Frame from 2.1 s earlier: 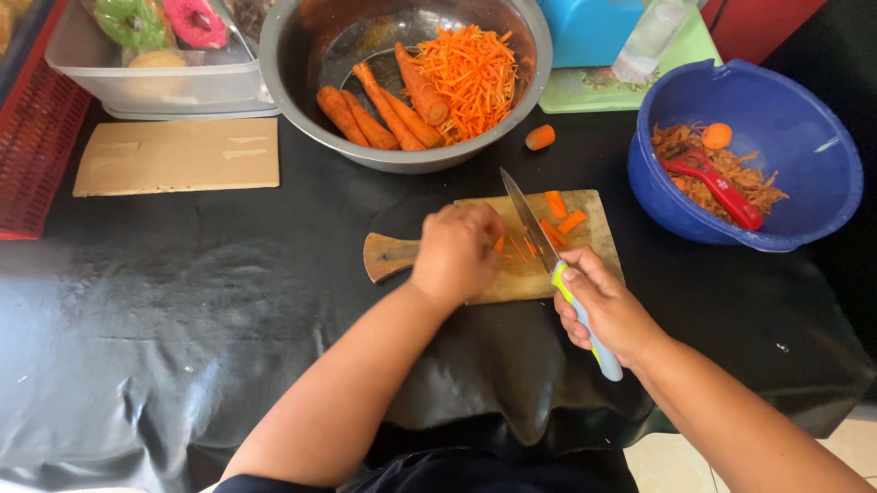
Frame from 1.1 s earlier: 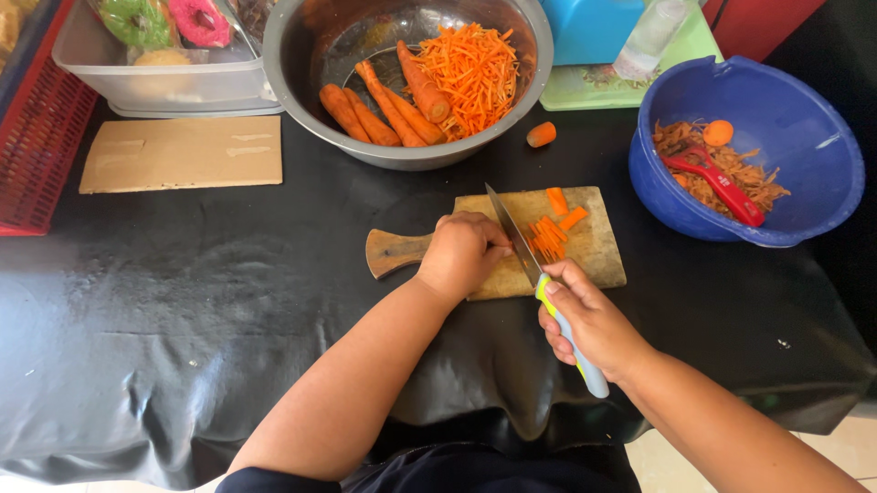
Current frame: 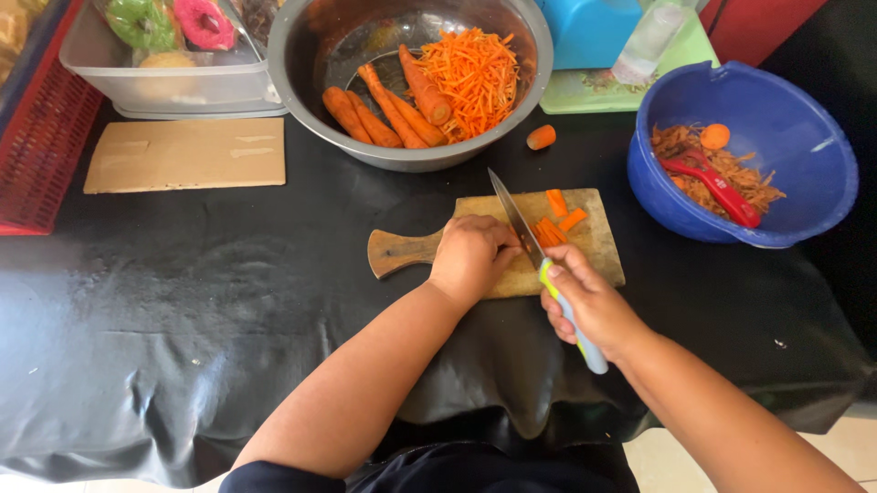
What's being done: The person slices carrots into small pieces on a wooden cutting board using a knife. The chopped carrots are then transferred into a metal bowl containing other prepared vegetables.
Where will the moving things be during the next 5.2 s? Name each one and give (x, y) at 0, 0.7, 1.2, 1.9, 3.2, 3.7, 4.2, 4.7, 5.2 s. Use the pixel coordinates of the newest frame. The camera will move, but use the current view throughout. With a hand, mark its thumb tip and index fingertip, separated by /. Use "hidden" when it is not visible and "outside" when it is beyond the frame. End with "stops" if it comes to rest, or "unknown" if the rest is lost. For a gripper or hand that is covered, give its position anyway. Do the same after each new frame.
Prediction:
knife with grey and lime handle: (545, 268) (590, 255) (576, 266) (613, 273) (627, 240) (613, 220) (622, 219) stops
bunch of thin carrot sticks: (548, 234) (549, 237) (556, 251) (549, 239) (555, 251) (550, 250) (553, 257) (551, 214) (508, 52)
left hand: (518, 250)/(512, 247) (533, 258)/(546, 243) (542, 261)/(560, 240) (489, 246)/(507, 222) (530, 256)/(568, 246) (534, 250)/(557, 237) (543, 258)/(556, 236) (547, 227)/(554, 210) (504, 68)/(499, 61)
right hand: (549, 271)/(536, 262) (608, 252)/(592, 253) (573, 292)/(579, 249) (622, 274)/(602, 270) (640, 241)/(621, 237) (629, 220)/(608, 212) (640, 219)/(614, 210) stops

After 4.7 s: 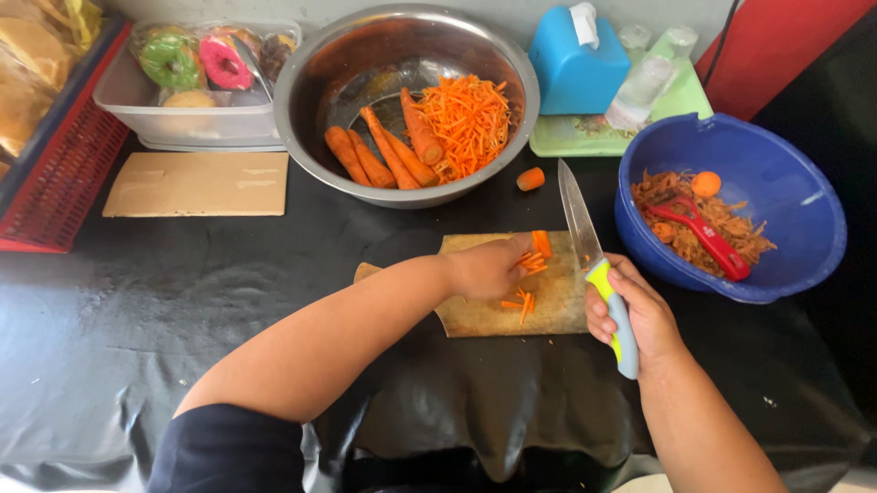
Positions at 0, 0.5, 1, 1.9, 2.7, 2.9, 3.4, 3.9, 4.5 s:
bunch of thin carrot sticks: (530, 262) (495, 106) hidden hidden hidden hidden hidden hidden hidden
left hand: (526, 274)/(535, 258) (490, 121)/(488, 114) (462, 92)/(468, 89) (491, 267)/(511, 238) (517, 302)/(522, 276) (508, 308)/(524, 276) (496, 295)/(519, 290) (506, 310)/(520, 289) (512, 320)/(528, 296)

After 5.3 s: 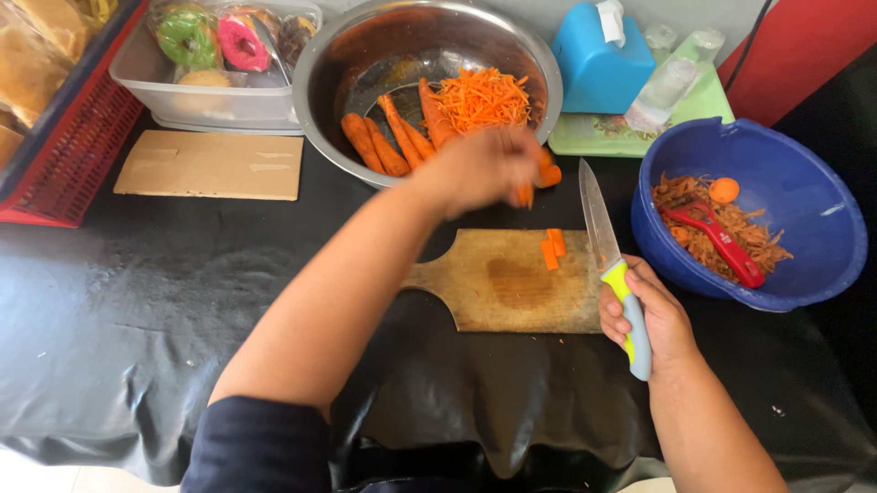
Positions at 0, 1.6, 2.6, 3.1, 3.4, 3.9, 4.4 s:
knife with grey and lime handle: (614, 271) (614, 273) (577, 329) (567, 335) (562, 340) (555, 341) (553, 327)
short carrot slab: (550, 255) (528, 264) (508, 289) stops
left hand: (533, 174)/(534, 174) (516, 271)/(529, 255) (500, 301)/(499, 286) (519, 296)/(514, 279) (519, 296)/(514, 279) stops
right hand: (633, 274)/(610, 262) (631, 277)/(611, 267) (586, 338)/(571, 326) (573, 344)/(555, 313) (566, 343)/(549, 305) (554, 344)/(539, 300) (551, 331)/(539, 294)

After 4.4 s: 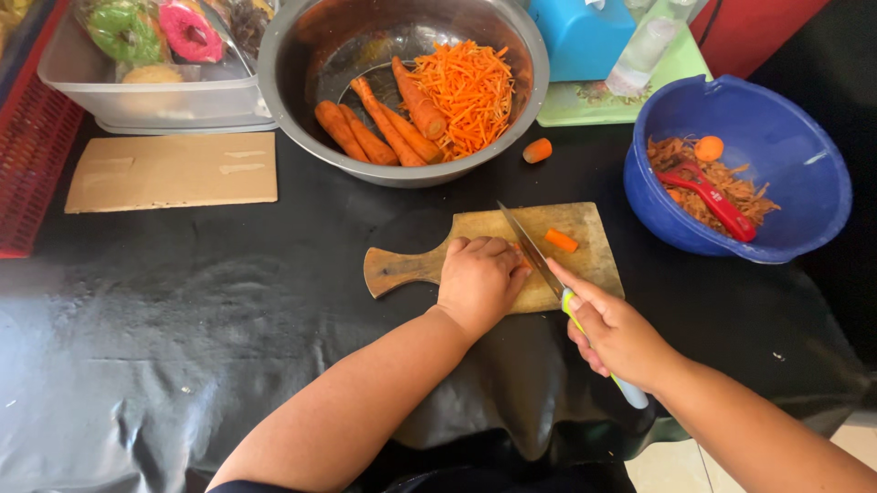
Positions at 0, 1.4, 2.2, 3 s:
left hand: (526, 271)/(521, 261) (526, 269)/(521, 261) (524, 270)/(519, 264) (515, 257)/(515, 247)
right hand: (567, 302)/(547, 267) (567, 307)/(544, 268) (567, 306)/(542, 269) (574, 282)/(550, 248)

